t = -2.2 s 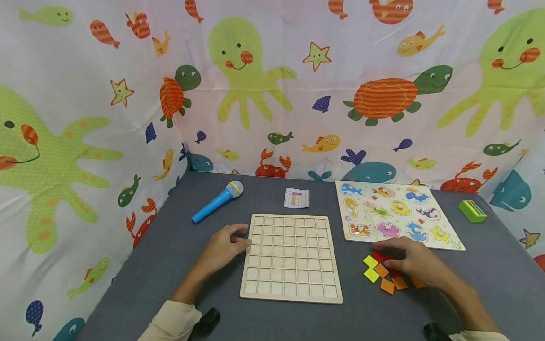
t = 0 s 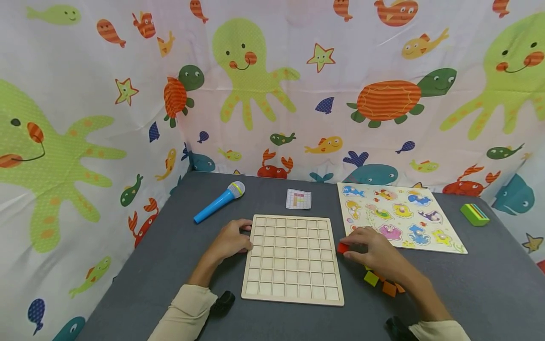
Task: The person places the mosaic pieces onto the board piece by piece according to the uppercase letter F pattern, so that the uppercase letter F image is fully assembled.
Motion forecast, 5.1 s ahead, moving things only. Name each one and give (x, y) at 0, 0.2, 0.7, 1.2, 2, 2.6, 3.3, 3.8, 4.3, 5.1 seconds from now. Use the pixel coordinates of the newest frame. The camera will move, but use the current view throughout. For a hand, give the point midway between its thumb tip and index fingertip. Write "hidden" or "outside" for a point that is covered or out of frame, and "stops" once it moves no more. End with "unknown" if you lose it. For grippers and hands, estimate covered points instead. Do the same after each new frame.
red square mosaic tile: (343, 248) (335, 248) (321, 244) (308, 242) (290, 237) (284, 233) stops
right hand: (342, 246) (336, 247) (321, 244) (309, 241) (291, 237) (285, 232) (282, 229) (281, 229) (281, 229) (292, 229)

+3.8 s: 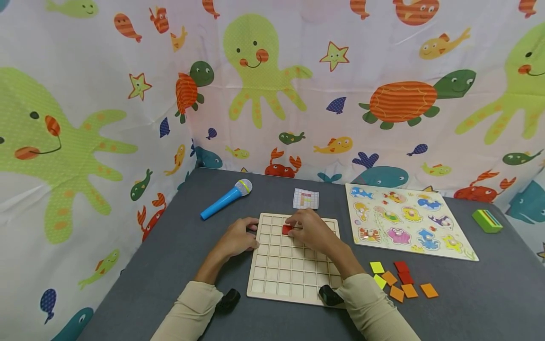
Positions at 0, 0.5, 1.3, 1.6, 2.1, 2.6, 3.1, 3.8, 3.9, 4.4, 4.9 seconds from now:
right hand: (288, 228) (288, 228) (299, 228) (308, 231) (325, 237) (349, 241) (373, 246) (393, 250) (394, 252) (401, 255) (403, 259)

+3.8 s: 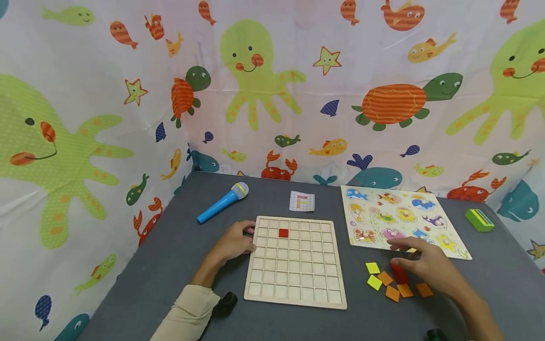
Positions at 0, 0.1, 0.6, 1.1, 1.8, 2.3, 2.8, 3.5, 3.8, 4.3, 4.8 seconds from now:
red square mosaic tile: (397, 267) (397, 267) (397, 267) (397, 267) (395, 264) (392, 260) (383, 258) (365, 250) (354, 247) (340, 244) (327, 243)
right hand: (388, 251) (389, 253) (396, 255) (398, 259) (394, 261) (391, 259) (381, 257) (363, 250) (353, 246) (339, 244) (327, 242)

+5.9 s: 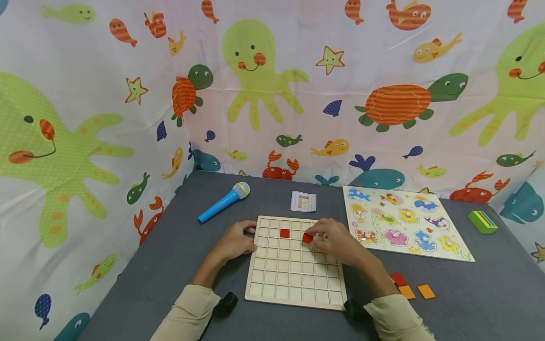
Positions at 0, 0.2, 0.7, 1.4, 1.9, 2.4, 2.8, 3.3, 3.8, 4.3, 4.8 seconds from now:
red square mosaic tile: (307, 239) (305, 237) (299, 235) stops
right hand: (309, 238) (307, 237) (302, 234) (297, 233) (297, 232) (300, 232) (307, 234) (323, 238) (342, 245) (359, 252) (373, 262)

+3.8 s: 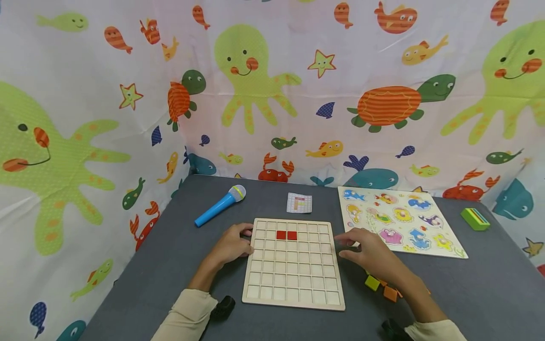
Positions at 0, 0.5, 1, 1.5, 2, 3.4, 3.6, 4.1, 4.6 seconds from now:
red square mosaic tile: (394, 277) (394, 277) (394, 277) (394, 277) (394, 277) (395, 276) (394, 274) (390, 268) (379, 265)
right hand: (338, 244) (355, 251) (369, 261) (380, 265) (392, 265) (391, 273) (392, 272) (387, 267) (376, 265)

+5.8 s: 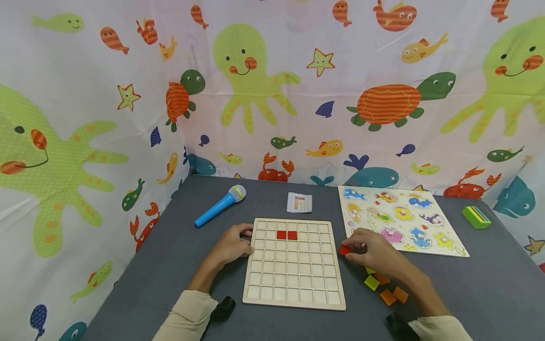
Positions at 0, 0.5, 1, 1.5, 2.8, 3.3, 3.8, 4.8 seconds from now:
red square mosaic tile: (345, 250) (331, 247) (316, 243) (308, 239) (303, 235) stops
right hand: (343, 250) (329, 247) (316, 243) (307, 239) (304, 235) (304, 235) (314, 238) (348, 253)

